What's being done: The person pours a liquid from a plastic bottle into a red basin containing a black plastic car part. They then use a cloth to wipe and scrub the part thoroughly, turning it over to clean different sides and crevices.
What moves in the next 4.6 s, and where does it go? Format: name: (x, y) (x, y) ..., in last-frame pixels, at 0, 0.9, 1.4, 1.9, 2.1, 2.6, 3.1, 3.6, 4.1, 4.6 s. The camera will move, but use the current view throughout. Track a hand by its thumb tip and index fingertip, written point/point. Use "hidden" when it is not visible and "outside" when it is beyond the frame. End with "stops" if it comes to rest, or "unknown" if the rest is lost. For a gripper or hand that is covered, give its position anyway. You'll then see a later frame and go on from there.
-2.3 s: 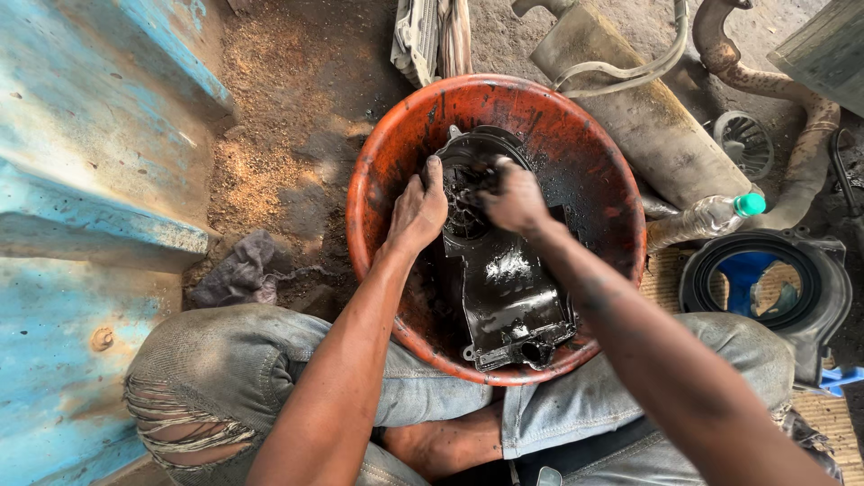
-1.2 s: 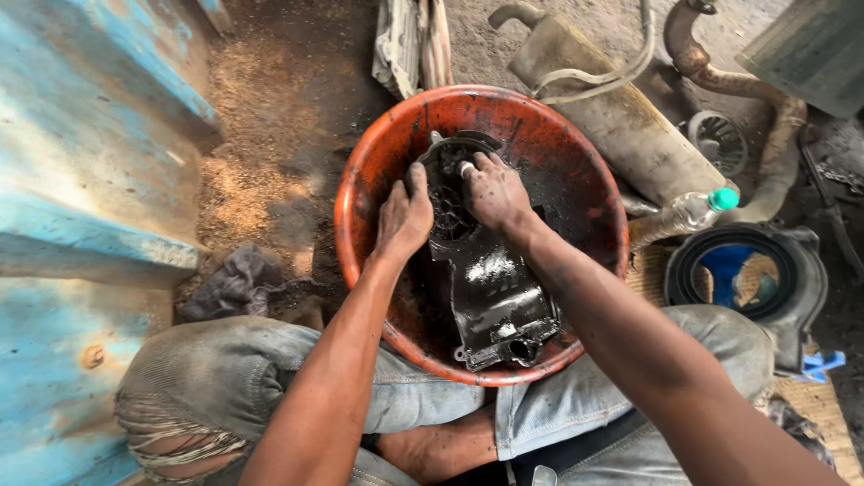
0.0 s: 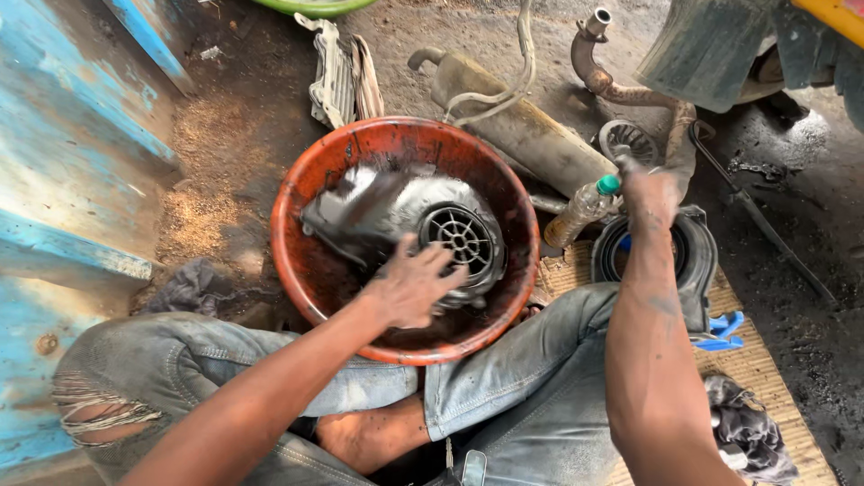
black plastic fan cover with grille: (405, 229) (408, 252) stops
clear plastic bottle: (581, 212) (567, 153) (485, 133) (456, 128) (471, 126) (477, 77) outside outside (477, 35) (442, 54)
green bottle cap: (609, 184) (532, 183) (457, 135) hidden hidden hidden hidden hidden hidden hidden
left hand: (420, 320)/(458, 272) (487, 188)/(447, 160) (467, 146)/(440, 114) (355, 123)/(382, 137) (254, 128)/(254, 171) (380, 134)/(395, 154) (423, 116)/(445, 121) (444, 137)/(440, 141) (438, 126)/(421, 124) (375, 107)/(394, 144)
right hand: (620, 163)/(628, 184) (587, 146)/(571, 153) (504, 109)/(469, 139) (462, 106)/(442, 112) (487, 107)/(465, 116) (472, 48)/(457, 60) outside/(469, 2) outside/(463, 0) (457, 4)/(463, 32) (425, 27)/(432, 50)

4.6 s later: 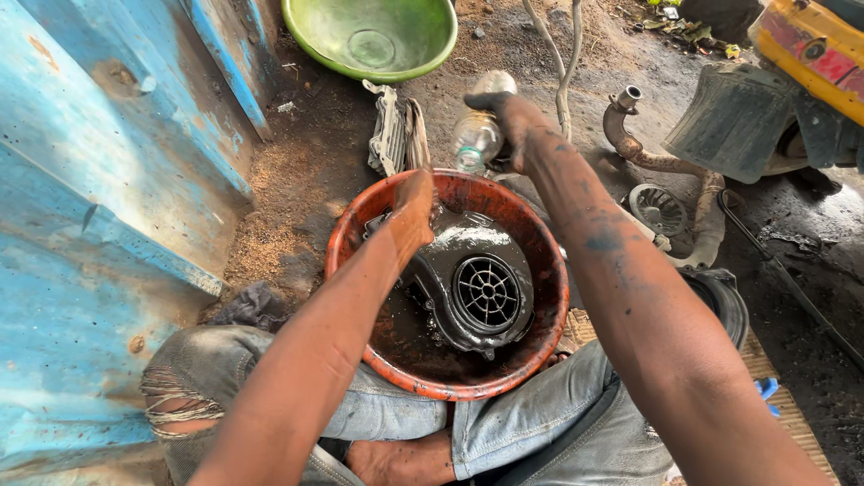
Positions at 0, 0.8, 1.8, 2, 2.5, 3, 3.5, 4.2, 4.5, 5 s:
clear plastic bottle: (482, 121) (436, 115) (434, 76) (252, 97) (356, 162) stops
left hand: (421, 160)/(433, 191) (438, 125)/(451, 143) (455, 158)/(423, 129) (303, 138)/(313, 155) (430, 176)/(461, 183) (456, 189)/(465, 192) (460, 217)/(458, 208) (439, 186)/(441, 193) (431, 186)/(436, 196) (431, 150)/(434, 153)
right hand: (469, 101)/(472, 118) (502, 126)/(472, 129) (458, 191)/(442, 182) (482, 170)/(466, 175) (430, 235)/(419, 210) (451, 189)/(424, 182) (404, 235)/(397, 197) (458, 202)/(453, 191) (460, 182)/(459, 167) (459, 156)/(457, 159)

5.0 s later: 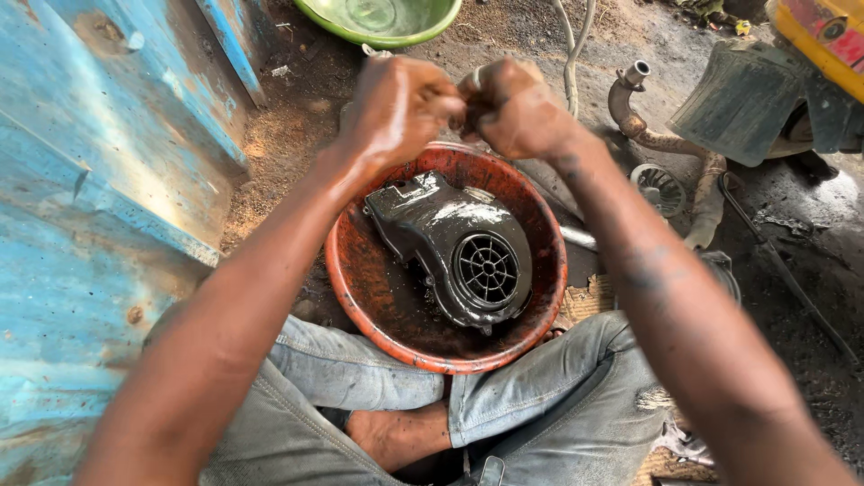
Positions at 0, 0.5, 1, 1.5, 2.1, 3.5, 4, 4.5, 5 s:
black plastic housing with round opening: (718, 277) (718, 277) (718, 277) (690, 292) (666, 297) stops
light grey cloth rag: (682, 443) (682, 443) (682, 443) (682, 443) (722, 404) (431, 143) (413, 185) (469, 148) (433, 136)
left hand: (439, 108)/(442, 111) (397, 137)/(402, 134) (461, 163)/(454, 161) (559, 197)/(555, 191) (455, 157)/(451, 165) (334, 119)/(438, 106) (366, 211)/(387, 160) (453, 207)/(467, 186) (423, 137)/(424, 129)
right hand: (469, 115)/(466, 119) (460, 151)/(462, 115) (543, 174)/(521, 173) (676, 383)/(667, 350) (718, 386)/(701, 364) (407, 191)/(448, 128) (425, 175)/(427, 144) (467, 138)/(447, 119) (445, 146)/(448, 155)

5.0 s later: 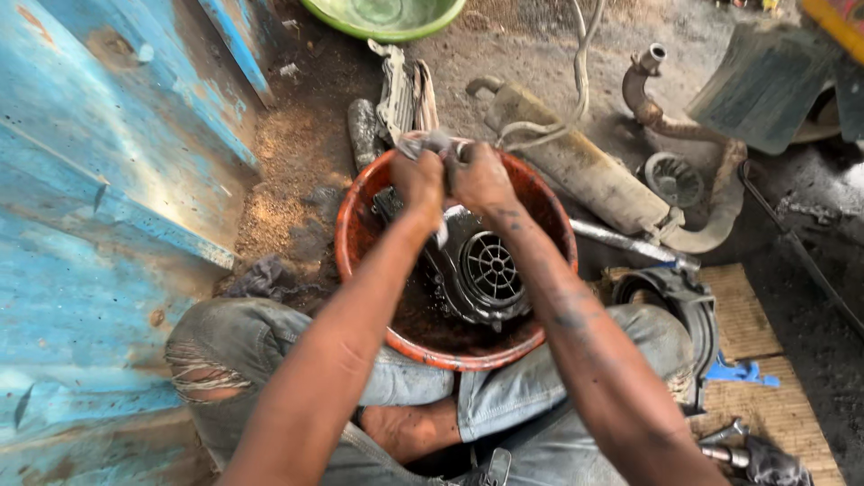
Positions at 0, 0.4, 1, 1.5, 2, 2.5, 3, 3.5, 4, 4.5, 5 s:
black plastic fan cover with grille: (462, 254) (462, 254) (462, 254) (462, 254) (462, 254) (462, 254) (464, 226) (460, 209) (460, 222) (463, 209) (465, 194)
light grey cloth rag: (432, 151) (450, 184) (462, 189) (456, 232) (463, 195) (522, 158) (555, 170) (461, 136) (497, 208) (494, 193) (498, 152)
left hand: (425, 148)/(426, 140) (448, 150)/(472, 154) (443, 146)/(443, 154) (465, 161)/(472, 171) (449, 148)/(484, 160) (369, 171)/(347, 186) (404, 155)/(403, 165) (445, 174)/(442, 165) (476, 220)/(467, 182) (461, 220)/(456, 206) (434, 193)/(458, 145)
right hand: (446, 158)/(451, 165) (506, 112)/(465, 112) (472, 225)/(468, 200) (490, 126)/(450, 179) (464, 124)/(466, 107) (528, 138)/(523, 136) (572, 142)/(568, 139) (460, 166)/(468, 123) (482, 126)/(496, 129) (486, 118)/(481, 107) (523, 76)/(529, 77)

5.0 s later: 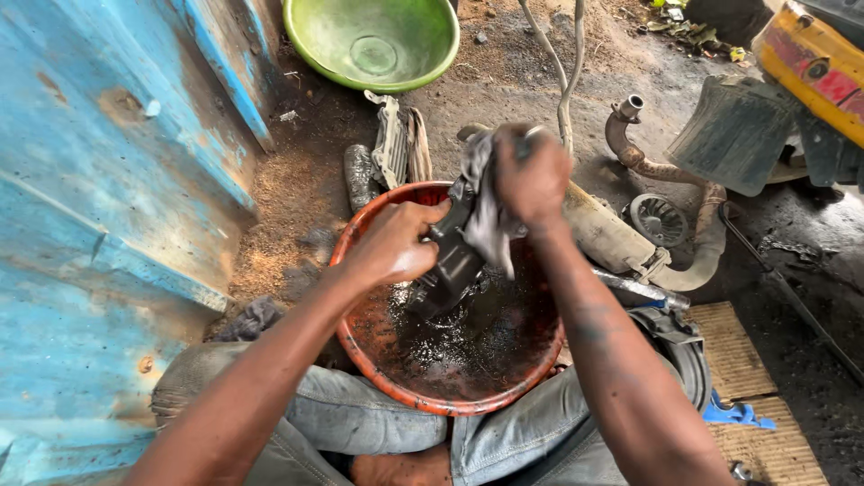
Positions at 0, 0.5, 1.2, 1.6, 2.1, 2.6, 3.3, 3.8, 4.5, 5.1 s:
black plastic fan cover with grille: (454, 246) (454, 241) (454, 246) (453, 242) (452, 249) (443, 250) (409, 242) (406, 231) (412, 242) (400, 232)
light grey cloth rag: (486, 203) (484, 203) (476, 195) (551, 193) (517, 197) (491, 202) (453, 209) (479, 218) (453, 172) (446, 191)
left hand: (424, 244)/(447, 198) (398, 226)/(438, 191) (404, 222)/(441, 188) (394, 221)/(427, 186) (508, 197)/(496, 190) (519, 195)/(519, 178) (423, 161)/(413, 163) (390, 154)/(379, 159) (431, 159)/(392, 137) (429, 166)/(393, 180)
right hand: (507, 134)/(514, 134) (476, 183)/(477, 157) (481, 188)/(476, 176) (557, 171)/(544, 159) (485, 200)/(526, 153) (502, 189)/(510, 168) (466, 209)/(481, 175) (491, 232)/(491, 233) (460, 201)/(458, 168) (421, 217)/(440, 183)

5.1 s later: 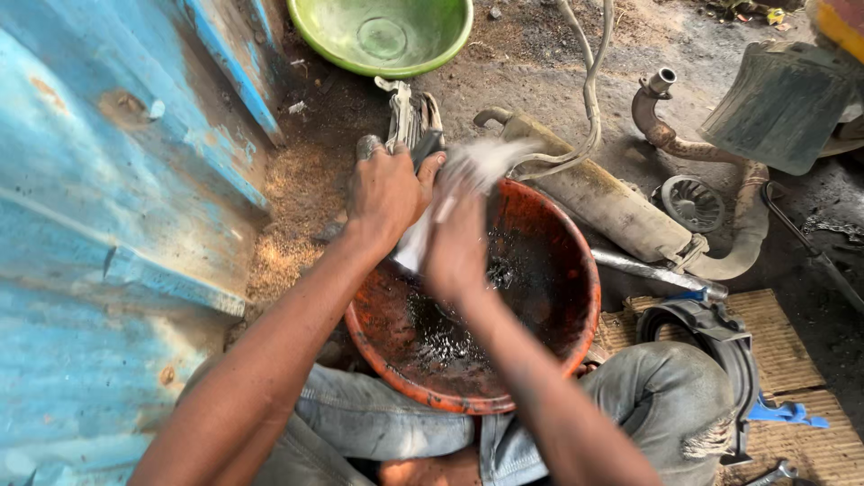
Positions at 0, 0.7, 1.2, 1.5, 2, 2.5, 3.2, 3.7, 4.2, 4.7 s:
black plastic fan cover with grille: (412, 229) (442, 229) (443, 234) (450, 240) (443, 240) (448, 242) (446, 227) (438, 232) (442, 229) (447, 235)
light grey cloth rag: (459, 182) (476, 171) (438, 208) (493, 181) (475, 204) (499, 163) (460, 197) (441, 224) (448, 234) (458, 212)
left hand: (440, 157)/(402, 172) (445, 181)/(412, 182) (436, 195)/(421, 183) (456, 206)/(417, 192) (462, 208)/(421, 189) (471, 213)/(442, 133) (445, 136)/(447, 102) (440, 136)/(446, 112) (435, 135)/(442, 120) (441, 130)/(445, 113)
right hand: (434, 212)/(452, 173) (497, 156)/(475, 123) (450, 173)/(451, 146) (492, 137)/(489, 128) (487, 153)/(480, 142) (511, 119)/(502, 140) (447, 178)/(456, 161) (459, 193)/(465, 199) (443, 200)/(446, 178) (465, 210)/(453, 193)

